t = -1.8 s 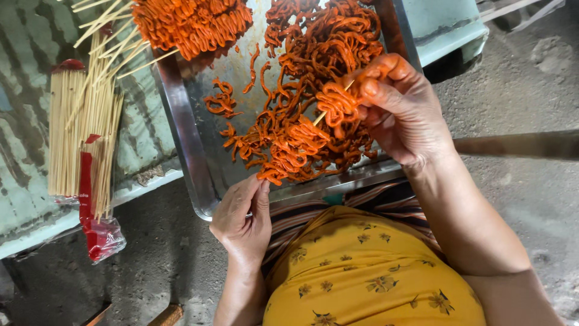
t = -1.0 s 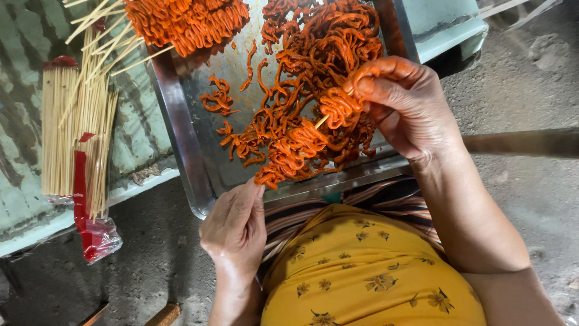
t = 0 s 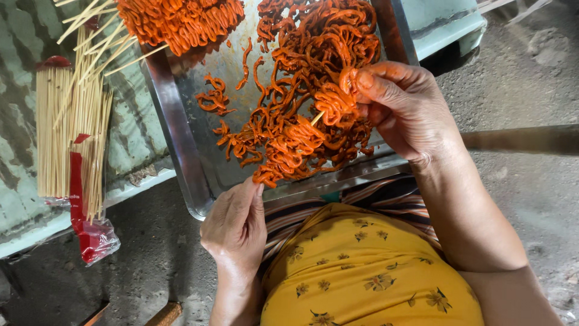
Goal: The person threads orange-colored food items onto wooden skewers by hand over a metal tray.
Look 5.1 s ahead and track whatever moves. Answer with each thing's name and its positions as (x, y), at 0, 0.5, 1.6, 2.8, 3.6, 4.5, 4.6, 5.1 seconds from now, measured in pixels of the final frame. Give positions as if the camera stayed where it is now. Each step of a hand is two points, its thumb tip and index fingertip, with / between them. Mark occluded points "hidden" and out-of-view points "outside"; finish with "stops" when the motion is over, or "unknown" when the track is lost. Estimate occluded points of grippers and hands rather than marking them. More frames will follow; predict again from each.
right hand: (369, 77)/(361, 75) (365, 95)/(359, 81) (331, 112)/(328, 93) (340, 129)/(334, 107) (375, 79)/(370, 74) (376, 85)/(360, 77) (368, 84)/(358, 72) (370, 88)/(364, 75)

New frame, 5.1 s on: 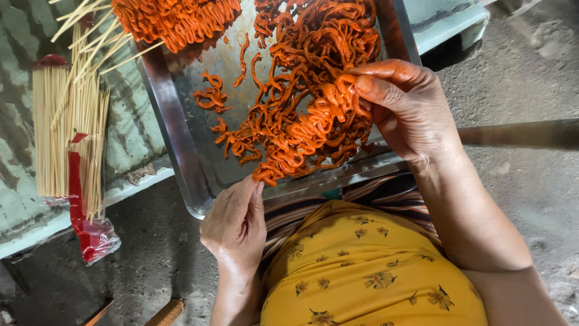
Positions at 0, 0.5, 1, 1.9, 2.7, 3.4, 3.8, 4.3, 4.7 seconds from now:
left hand: (260, 183)/(253, 174) (268, 187)/(260, 177) (269, 182)/(261, 173) (272, 182)/(263, 173) (268, 184)/(258, 178) (271, 186)/(261, 179) (271, 186)/(262, 178) (271, 189)/(264, 181) (264, 190)/(257, 186)
right hand: (370, 84)/(364, 71) (361, 91)/(359, 76) (350, 102)/(350, 75) (359, 82)/(350, 77) (380, 73)/(367, 80) (367, 75)/(362, 66) (372, 76)/(371, 66) (363, 88)/(359, 73) (373, 83)/(342, 77)

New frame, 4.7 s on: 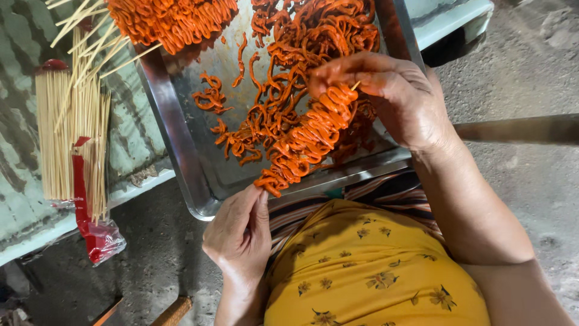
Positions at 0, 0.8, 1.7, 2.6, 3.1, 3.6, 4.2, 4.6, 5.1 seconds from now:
skewer threaded with orange strips: (309, 138) (303, 130) (302, 127) (305, 127) (305, 127) (304, 127) (306, 125) (296, 121) (319, 128)
left hand: (263, 190)/(255, 186) (260, 185)/(250, 178) (258, 183)/(249, 176) (261, 184)/(253, 178) (261, 185)/(253, 179) (261, 187)/(251, 180) (269, 185)/(260, 178) (263, 180)/(253, 173) (276, 182)/(268, 175)
right hand: (369, 80)/(337, 75) (364, 77)/(360, 59) (363, 80)/(362, 61) (368, 79)/(367, 59) (369, 76)/(367, 58) (360, 82)/(363, 68) (349, 84)/(350, 63) (361, 92)/(360, 64) (371, 65)/(368, 54)

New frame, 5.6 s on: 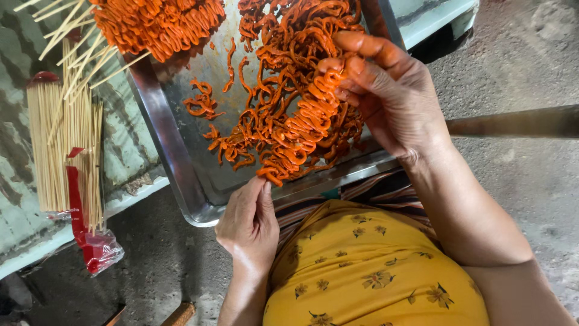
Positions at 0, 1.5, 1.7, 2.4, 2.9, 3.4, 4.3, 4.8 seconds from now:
skewer threaded with orange strips: (305, 125) (308, 124) (303, 125) (304, 127) (305, 121) (307, 123) (317, 101) (318, 99)
left hand: (269, 184)/(260, 178) (267, 184)/(258, 179) (264, 183)/(257, 181) (265, 186)/(255, 179) (272, 176)/(263, 169) (273, 172)/(266, 166) (277, 163)/(269, 159) (280, 162)/(270, 160)
right hand: (362, 65)/(352, 42) (365, 64)/(363, 54) (362, 70)/(361, 58) (358, 78)/(354, 65) (333, 89)/(327, 61) (340, 80)/(333, 65) (295, 161)/(284, 113) (289, 156)/(282, 107)

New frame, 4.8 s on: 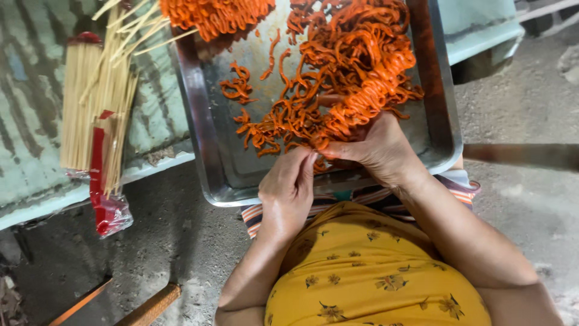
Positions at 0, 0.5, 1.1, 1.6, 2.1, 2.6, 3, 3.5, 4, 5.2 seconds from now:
skewer threaded with orange strips: (364, 98) (290, 76) (199, 2) hidden hidden hidden hidden hidden hidden hidden
bare wooden skewer: hidden hidden hidden hidden hidden hidden (37, 97) (214, 152) (208, 164) (206, 158)
clump of orange food strips: hidden hidden hidden hidden hidden hidden hidden (335, 56) (310, 80) (339, 110)
left hand: (314, 153)/(306, 149) (246, 131)/(246, 127) (143, 32)/(137, 1) (116, 124)/(112, 121) (120, 93)/(121, 95) (101, 92)/(101, 94) outside (212, 150)/(217, 142) (200, 158)/(208, 153) (203, 161)/(208, 153)
right hand: (325, 148)/(323, 102) (346, 153)/(341, 123) (342, 144)/(342, 122) (340, 146)/(340, 128) (343, 139)/(344, 123) (342, 141)/(341, 123) (333, 148)/(332, 131) (349, 124)/(346, 111) (317, 97)/(304, 72) (369, 127)/(352, 111)

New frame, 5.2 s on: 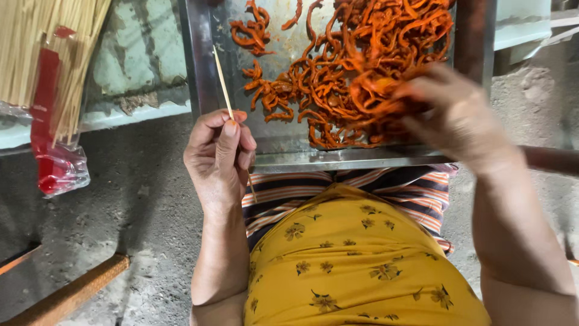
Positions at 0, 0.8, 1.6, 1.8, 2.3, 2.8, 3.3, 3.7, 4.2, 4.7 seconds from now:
clump of orange food strips: (380, 95) (382, 64) (396, 75) (396, 75) hidden hidden hidden hidden hidden hidden
orange food strip: hidden hidden hidden hidden hidden (412, 78) (394, 80) (391, 85) (414, 115) (411, 103)
right hand: (403, 119)/(394, 99) (359, 75)/(370, 55) (402, 136)/(402, 122) (413, 150)/(407, 129) (398, 72)/(406, 62) (412, 71)/(414, 62) (403, 98)/(391, 64) (412, 91)/(409, 76) (423, 104)/(411, 87) (424, 112)/(428, 96)

